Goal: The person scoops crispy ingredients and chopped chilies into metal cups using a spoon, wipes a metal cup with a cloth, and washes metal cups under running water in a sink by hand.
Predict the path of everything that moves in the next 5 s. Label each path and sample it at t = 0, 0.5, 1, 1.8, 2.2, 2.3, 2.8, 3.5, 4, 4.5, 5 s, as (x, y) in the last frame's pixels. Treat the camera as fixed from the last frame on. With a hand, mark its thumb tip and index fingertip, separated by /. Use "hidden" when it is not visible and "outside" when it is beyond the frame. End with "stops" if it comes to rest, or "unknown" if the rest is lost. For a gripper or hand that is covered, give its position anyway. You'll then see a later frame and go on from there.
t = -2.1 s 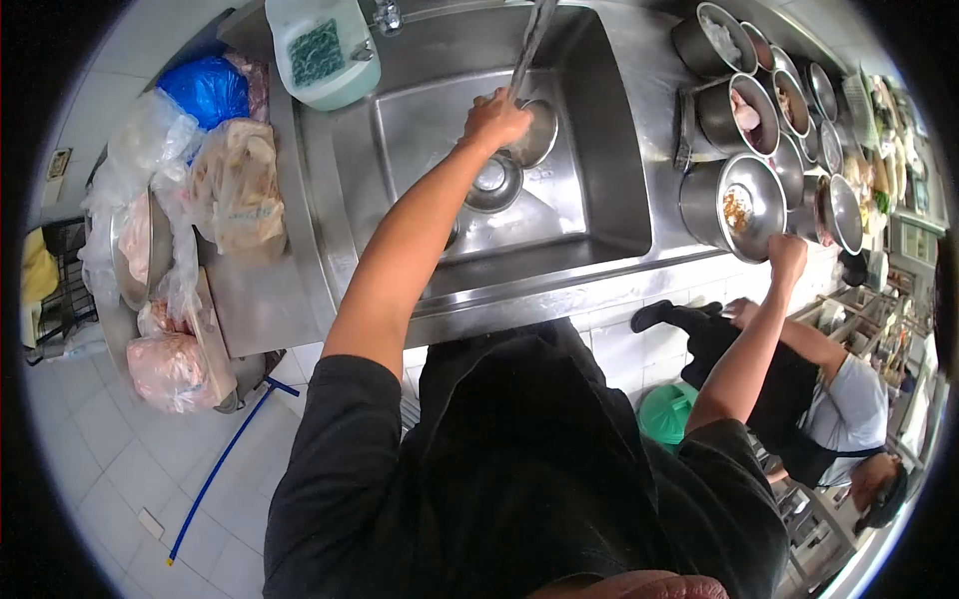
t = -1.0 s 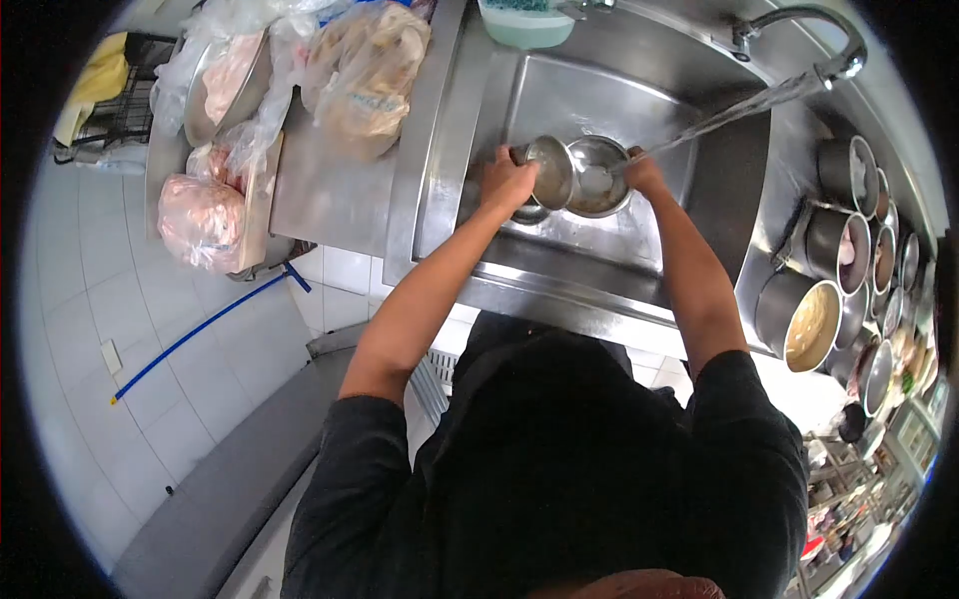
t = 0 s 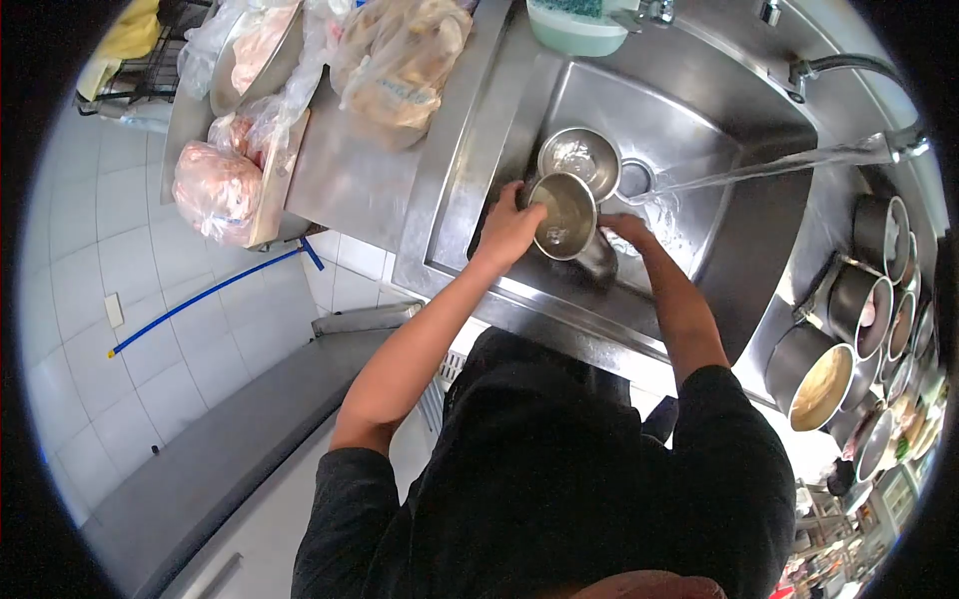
steel cup: (560, 216) (560, 219) (555, 234) (566, 217) (618, 209) (641, 205) (686, 193) (676, 184) (665, 180) (669, 159) (673, 167)
metal sink strainer: (596, 256) (604, 280) (615, 277) (638, 179) hidden hidden hidden hidden hidden hidden hidden
green scouring pad: (571, 6) (571, 6) (571, 6) (571, 6) (571, 6) (571, 6) outside (657, 187) (676, 170) (693, 155) (679, 170)
left hand: (540, 208)/(516, 185) (534, 213)/(520, 192) (530, 230)/(526, 211) (539, 220)/(531, 198) (601, 204)/(588, 188) (626, 195)/(613, 182) (688, 174)/(667, 151) (697, 136)/(685, 148) (673, 142)/(677, 157) (643, 130)/(658, 149) (659, 140)/(671, 162)
right hand: (597, 224)/(609, 224) (578, 265)/(571, 254) (598, 238)/(590, 251) (618, 183)/(618, 189) (697, 197)/(697, 194) (702, 185)/(698, 180) outside (631, 202)/(645, 173) (658, 216)/(646, 189) (657, 185)/(650, 174) (654, 202)/(648, 185)

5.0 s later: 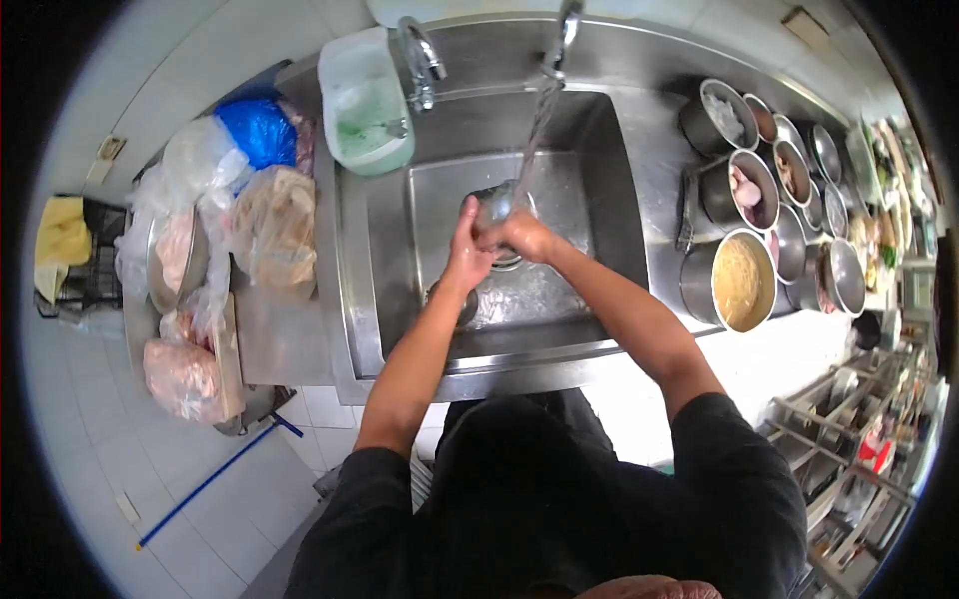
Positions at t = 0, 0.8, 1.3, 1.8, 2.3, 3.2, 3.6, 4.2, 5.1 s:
steel cup: (498, 210) (508, 218) (509, 252) (491, 215) (498, 226) (488, 237) (482, 230) (486, 224) (490, 213)
green scouring pad: (503, 210) (515, 201) (522, 217) (528, 230) (548, 245) hidden hidden hidden hidden
left hand: (471, 199)/(499, 207) (507, 239)/(491, 195) (498, 231)/(502, 238) (508, 228)/(503, 236) (505, 249)/(480, 210) (470, 204)/(495, 216) (466, 202)/(488, 212) (460, 212)/(482, 205) (457, 209)/(493, 212)
right hand: (492, 246)/(485, 236) (514, 232)/(512, 216) (503, 205)/(504, 205) (514, 227)/(516, 221) (533, 225)/(538, 212) (489, 263)/(485, 248) (490, 257)/(484, 239) (475, 234)/(475, 235) (489, 246)/(489, 219)

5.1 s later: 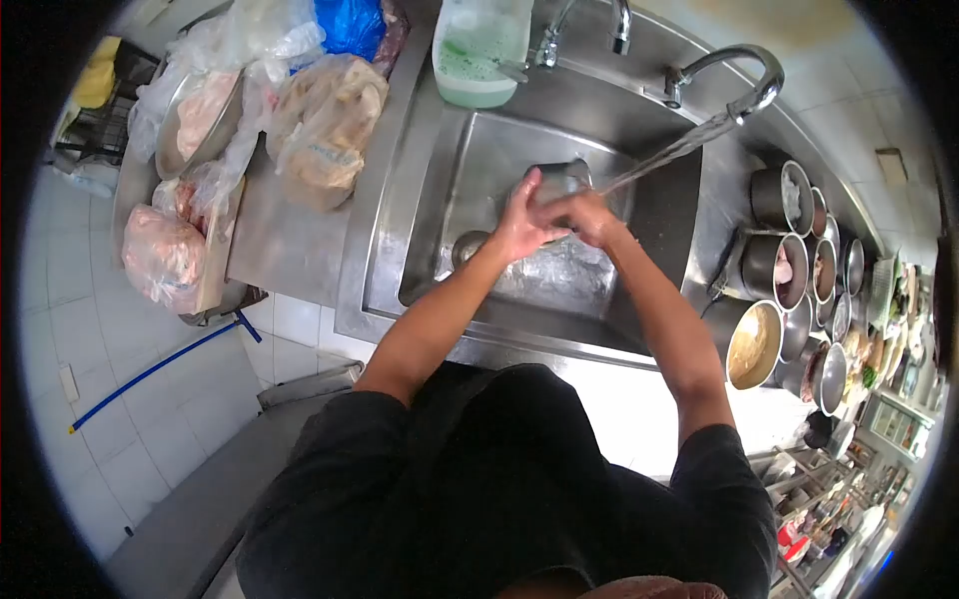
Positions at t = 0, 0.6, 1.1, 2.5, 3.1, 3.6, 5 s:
steel cup: (559, 190) (554, 226) (577, 220) (577, 216) (541, 253) (563, 285) (742, 535)
green scouring pad: hidden (578, 177) hidden (474, 39) (474, 39) (474, 39) hidden
left hand: (531, 173)/(556, 189) (565, 220)/(556, 210) (550, 193)/(561, 198) (579, 232)/(582, 229) (518, 246)/(541, 249) (543, 267)/(555, 278) (812, 479)/(807, 475)
right hand: (549, 222)/(552, 195) (554, 196)/(574, 180) (603, 179)/(581, 182) (608, 194)/(608, 190) (671, 94)/(677, 94) (669, 288)/(666, 274) (741, 545)/(740, 541)

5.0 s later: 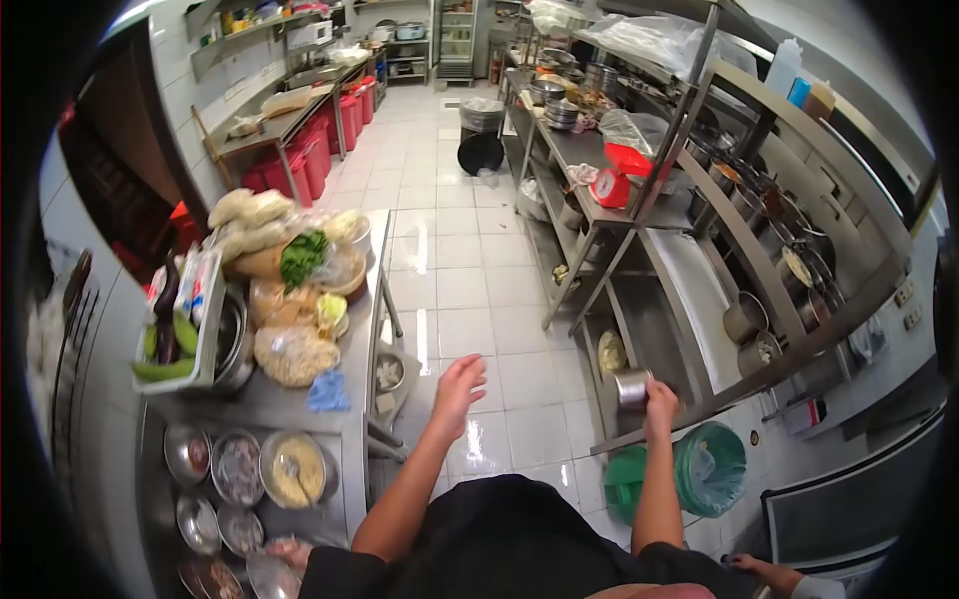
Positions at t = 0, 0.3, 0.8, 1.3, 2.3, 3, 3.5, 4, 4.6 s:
steel cup: (632, 389) (639, 383) (498, 176) (489, 117) (417, 88) (432, 80) (469, 75) (473, 80) (497, 90)
grey cloth: hidden hidden hidden (527, 86) (527, 86) (532, 95) (500, 44) (483, 74) (498, 99)
left hand: (479, 366)/(481, 361) (549, 288)/(545, 284) (472, 188)/(474, 208) (472, 110)/(486, 117) (406, 82)/(411, 87) (424, 73)/(427, 79) (461, 71)/(470, 76) (474, 75)/(481, 80) (498, 82)/(502, 93)
right hand: (649, 381)/(644, 383) (649, 376)/(649, 380) (510, 174)/(508, 177) (525, 122)/(527, 119) (500, 86)/(500, 87) (537, 87)/(542, 91) (514, 31)/(510, 32) (474, 69)/(474, 73) (484, 88)/(487, 93)

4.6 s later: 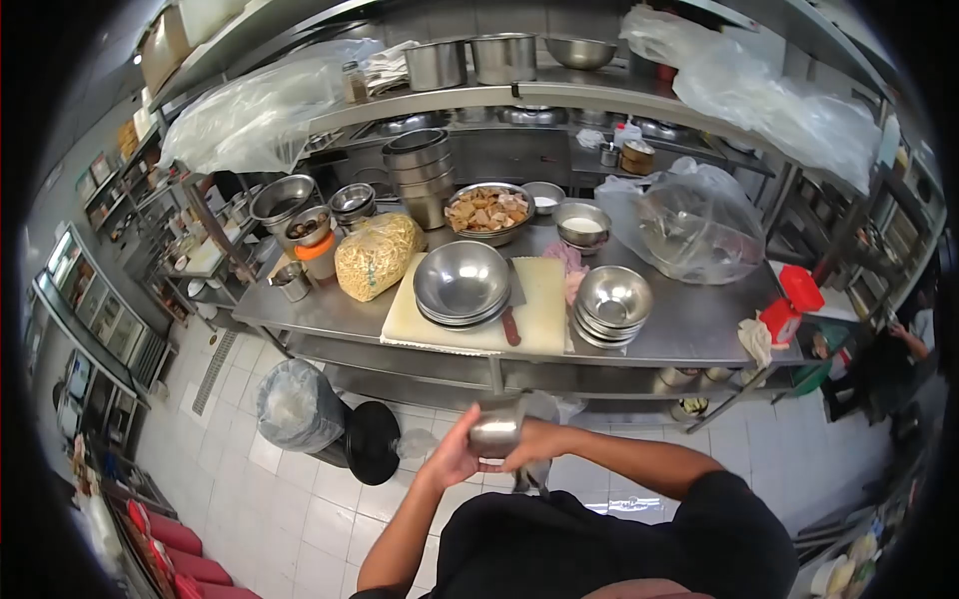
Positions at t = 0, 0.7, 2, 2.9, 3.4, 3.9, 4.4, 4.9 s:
steel cup: (499, 425) (366, 431) (394, 461) (329, 431) (324, 406) (380, 420) (384, 450) (332, 433)
grey cloth: (536, 434) (484, 403) (433, 483) (374, 459) (364, 478) (419, 436) (383, 491) (379, 470)
left hand: (479, 416)/(495, 411) (339, 434)/(363, 418) (373, 449)/(381, 429) (318, 460)/(307, 400) (418, 461)/(451, 451) (365, 432)/(352, 405) (360, 435)/(383, 425) (330, 475)/(293, 389)
right hand: (503, 466)/(496, 456) (464, 426)/(457, 408) (407, 511)/(389, 498) (358, 460)/(352, 433) (333, 418)/(326, 397) (376, 466)/(375, 449) (380, 490)/(381, 465) (360, 413)/(346, 415)

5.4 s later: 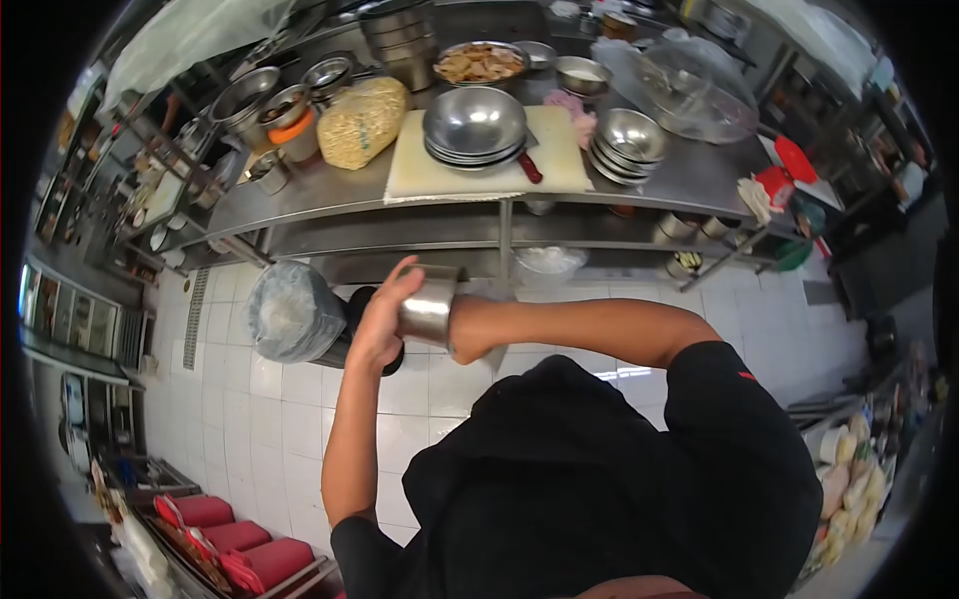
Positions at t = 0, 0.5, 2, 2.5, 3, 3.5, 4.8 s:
steel cup: (429, 305) (367, 300) (304, 427) (354, 506) (356, 472) (612, 356) (839, 244)
grey cloth: (487, 317) (431, 239) (307, 170) (318, 173) (319, 181) (319, 181) hidden
left hand: (412, 270)/(417, 258) (322, 316)/(350, 285) (295, 461)/(288, 432) (361, 543)/(342, 520) (329, 498)/(339, 468) (578, 349)/(602, 334) (831, 237)/(829, 234)
right hand: (464, 355)/(449, 337) (365, 113)/(371, 117) (293, 170)/(290, 149) (312, 200)/(302, 190) (382, 396)/(379, 391) (648, 346)/(641, 335) (883, 230)/(882, 229)

